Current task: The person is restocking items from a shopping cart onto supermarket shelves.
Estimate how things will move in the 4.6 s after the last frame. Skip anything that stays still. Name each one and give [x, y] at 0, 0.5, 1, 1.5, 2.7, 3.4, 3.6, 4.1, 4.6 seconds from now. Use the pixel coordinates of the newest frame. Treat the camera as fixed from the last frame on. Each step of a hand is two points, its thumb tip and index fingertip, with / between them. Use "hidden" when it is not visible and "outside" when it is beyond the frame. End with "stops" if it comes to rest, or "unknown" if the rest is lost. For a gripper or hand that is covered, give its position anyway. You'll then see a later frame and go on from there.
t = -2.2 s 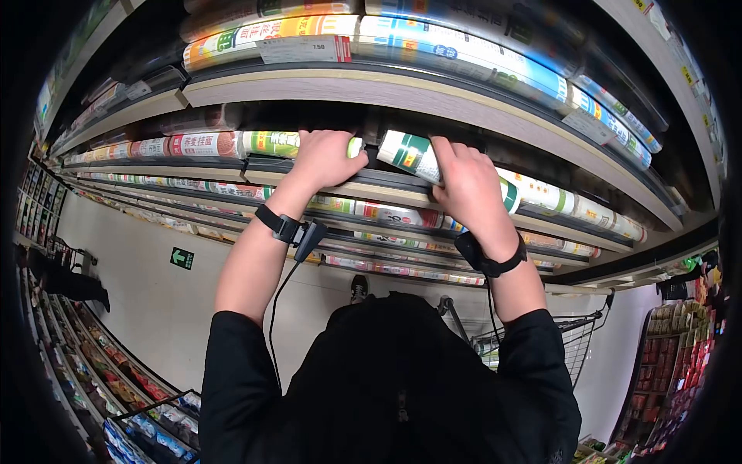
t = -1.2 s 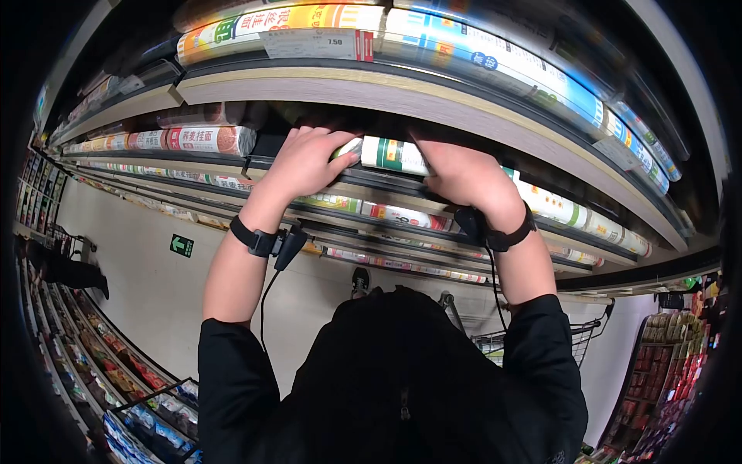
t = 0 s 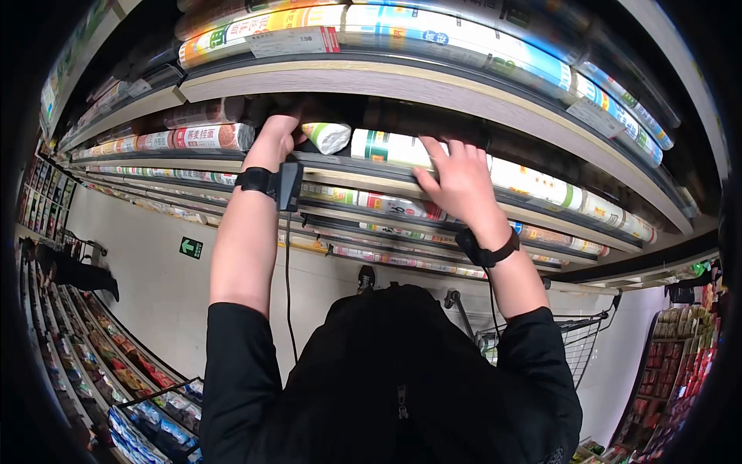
light green noodle roll: [323, 132] [290, 145] [299, 277] [336, 236] [349, 162] [358, 147] [360, 144] [360, 153] hidden
white noodle roll with dark green bands: [420, 152] [427, 170] stops
left hand: [306, 93]/[309, 101] [283, 107]/[311, 119] [282, 277]/[296, 260] [326, 241]/[322, 232] [325, 174]/[302, 163] [316, 162]/[319, 152] [318, 157]/[318, 144] [318, 152]/[307, 138] [350, 176]/[345, 159]
right hand: [421, 168]/[429, 133] [422, 177]/[427, 140] [375, 287]/[371, 271] [367, 259]/[370, 240] [387, 181]/[393, 148] [388, 161]/[403, 130] [386, 161]/[397, 133] [376, 164]/[382, 140] [394, 179]/[395, 165]

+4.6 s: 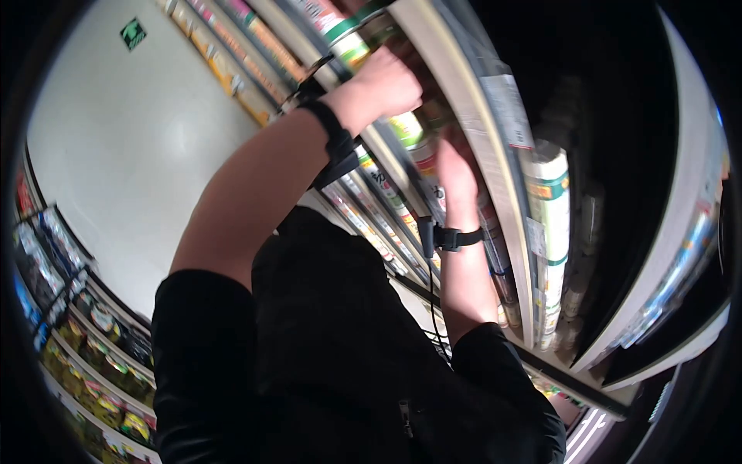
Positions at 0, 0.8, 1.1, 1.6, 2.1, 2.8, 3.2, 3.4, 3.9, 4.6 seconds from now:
pale green noodle roll with dark green bands: hidden hidden [394, 334] [394, 334] [371, 315] [407, 350] [423, 344] [430, 341] [441, 351] [477, 351]
pale green noodle roll with dark green bands: hidden hidden [388, 311] [388, 311] [388, 311] [388, 311] [388, 311] [390, 310] [396, 325] [453, 394]
left hand: [415, 91]/[426, 70] [412, 190]/[416, 189] [406, 247]/[405, 246] [441, 344]/[439, 343] [413, 339]/[414, 334] [420, 356]/[417, 339] [425, 362]/[420, 346] [433, 357]/[442, 337] [442, 374]/[446, 346] [501, 365]/[486, 353]
right hand: [440, 132]/[448, 118] [406, 295]/[409, 288] [425, 332]/[424, 327] [391, 358]/[386, 357] [379, 318]/[367, 320] [412, 355]/[409, 344] [405, 344]/[407, 339] [388, 313]/[378, 313] [399, 323]/[392, 320] [463, 402]/[460, 380]

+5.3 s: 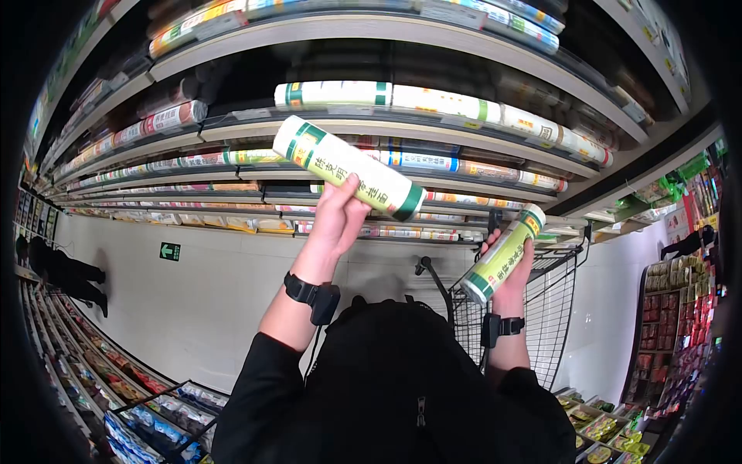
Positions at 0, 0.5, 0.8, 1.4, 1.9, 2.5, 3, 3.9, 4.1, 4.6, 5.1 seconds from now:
pale green noodle roll with dark green bands: [350, 168] [306, 174] [273, 198] [280, 189] [264, 204] [236, 200] [246, 185] [311, 115] [327, 76] [336, 51] [339, 49]
pale green noodle roll with dark green bands: [504, 253] [456, 236] [421, 195] [370, 108] [356, 57] [358, 64] [329, 67] hidden hidden hidden hidden
left hand: [352, 170]/[360, 154] [301, 184]/[309, 157] [271, 210]/[279, 189] [276, 196]/[285, 180] [263, 219]/[267, 194] [240, 213]/[245, 191] [241, 191]/[256, 180] [244, 122]/[243, 100] [267, 90]/[264, 72] [286, 63]/[284, 60] [291, 41]/[291, 40]
right hand: [526, 236]/[502, 229] [477, 212]/[450, 207] [413, 193]/[411, 166] [367, 130]/[353, 80] [348, 72]/[358, 36] [325, 61]/[333, 36] [327, 72]/[342, 46] [368, 120]/[380, 100] [378, 70]/[395, 59] [382, 52]/[386, 63] [373, 38]/[373, 42]

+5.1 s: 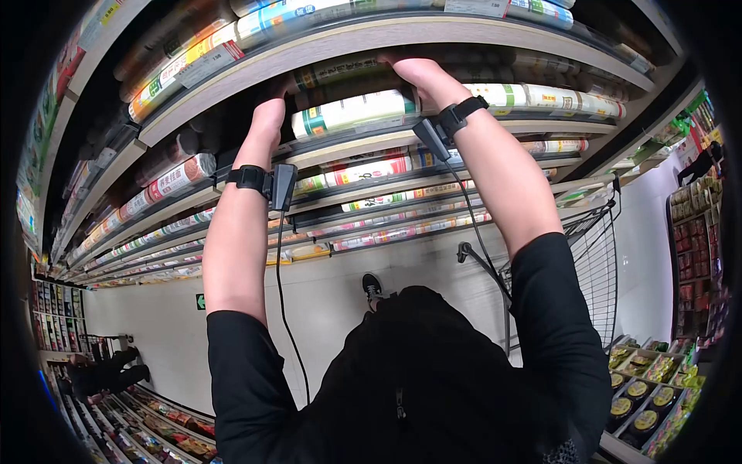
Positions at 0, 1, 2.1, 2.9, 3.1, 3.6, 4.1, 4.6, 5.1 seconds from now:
pale green noodle roll with dark green bands: [342, 70] [394, 53] stops
metal shopping cart: [574, 273] [574, 273] [574, 273] [573, 276] [570, 276] [595, 258] [600, 264] [613, 260] [625, 265]
left hand: [287, 73]/[284, 71] [346, 81]/[318, 62] [333, 76]/[312, 65] [339, 63]/[316, 80] [385, 87]/[382, 69] [558, 198]/[563, 187] [565, 227]/[564, 199] [587, 214]/[593, 188] [603, 236]/[601, 230]
right hand: [377, 50]/[375, 53] [360, 78]/[371, 58] [490, 219]/[503, 198] [526, 284]/[539, 278] [532, 290]/[544, 286] [542, 298]/[545, 301] [555, 308]/[557, 310] [571, 289]/[573, 291] [590, 275]/[592, 273]

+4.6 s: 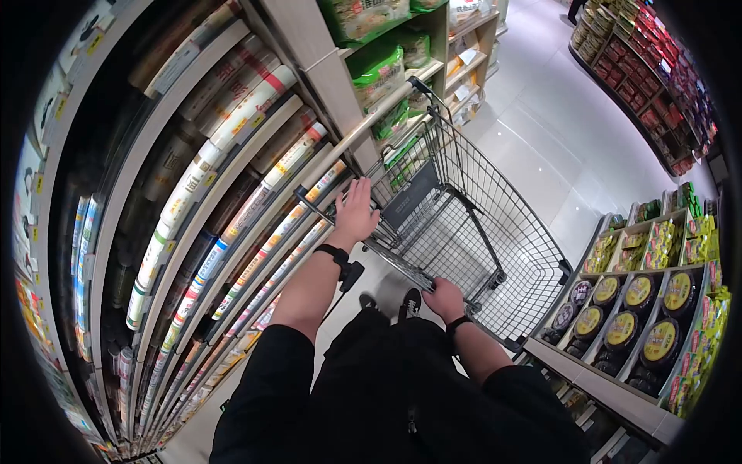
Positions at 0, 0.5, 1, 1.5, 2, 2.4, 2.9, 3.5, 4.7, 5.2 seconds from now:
metal shopping cart: [452, 232] [462, 230] [460, 226] [459, 218] [440, 221] [457, 214] stops
yellow noodle roll with red lettering: [191, 46] [191, 46] [191, 46] [191, 46] [191, 46] [191, 46] [191, 46] [186, 68] [178, 61] [150, 68]
left hand: [377, 210]/[366, 177] [416, 216]/[414, 208] [423, 231]/[418, 225] [372, 237]/[359, 210] [339, 219]/[342, 194] [239, 142]/[236, 117] [172, 78]/[172, 94] [181, 83]/[179, 91] [168, 60]/[179, 55] [148, 85]/[135, 71]
right hand: [424, 288]/[434, 285] [429, 268]/[443, 256] [446, 200]/[465, 194] [455, 208]/[461, 207] [397, 136]/[408, 117] [276, 63]/[259, 42] [205, 30]/[219, 17] [203, 44]/[229, 23] [188, 49]/[217, 14] [225, 36]/[183, 22]

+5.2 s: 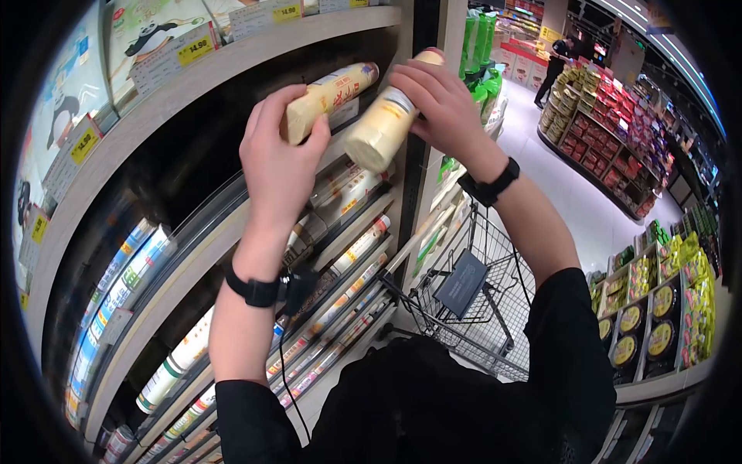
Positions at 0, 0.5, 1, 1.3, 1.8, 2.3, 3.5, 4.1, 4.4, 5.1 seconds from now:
yellow noodle roll with red lettering: [392, 114] [518, 211] [467, 263] [464, 254] [480, 256] [478, 263] [491, 249] stops
yellow noodle roll with red lettering: [330, 97] [413, 201] [437, 230] [438, 230] [439, 229] [448, 226] [476, 249] [474, 255] [472, 258] [483, 255]
left hand: [320, 116]/[305, 89] [359, 212]/[343, 187] [388, 233]/[373, 207] [393, 246]/[375, 225] [394, 248]/[368, 228] [404, 246]/[382, 222] [399, 281]/[393, 254] [399, 290]/[393, 267] [401, 289]/[393, 268] [419, 296]/[410, 276]
right hand: [405, 110]/[393, 73] [520, 197]/[513, 199] [461, 255]/[461, 259] [457, 248]/[462, 255] [473, 258]/[477, 250] [470, 262]/[471, 260] [465, 245]/[466, 252] [451, 281]/[457, 261] [451, 282]/[454, 268] [465, 289]/[465, 281]

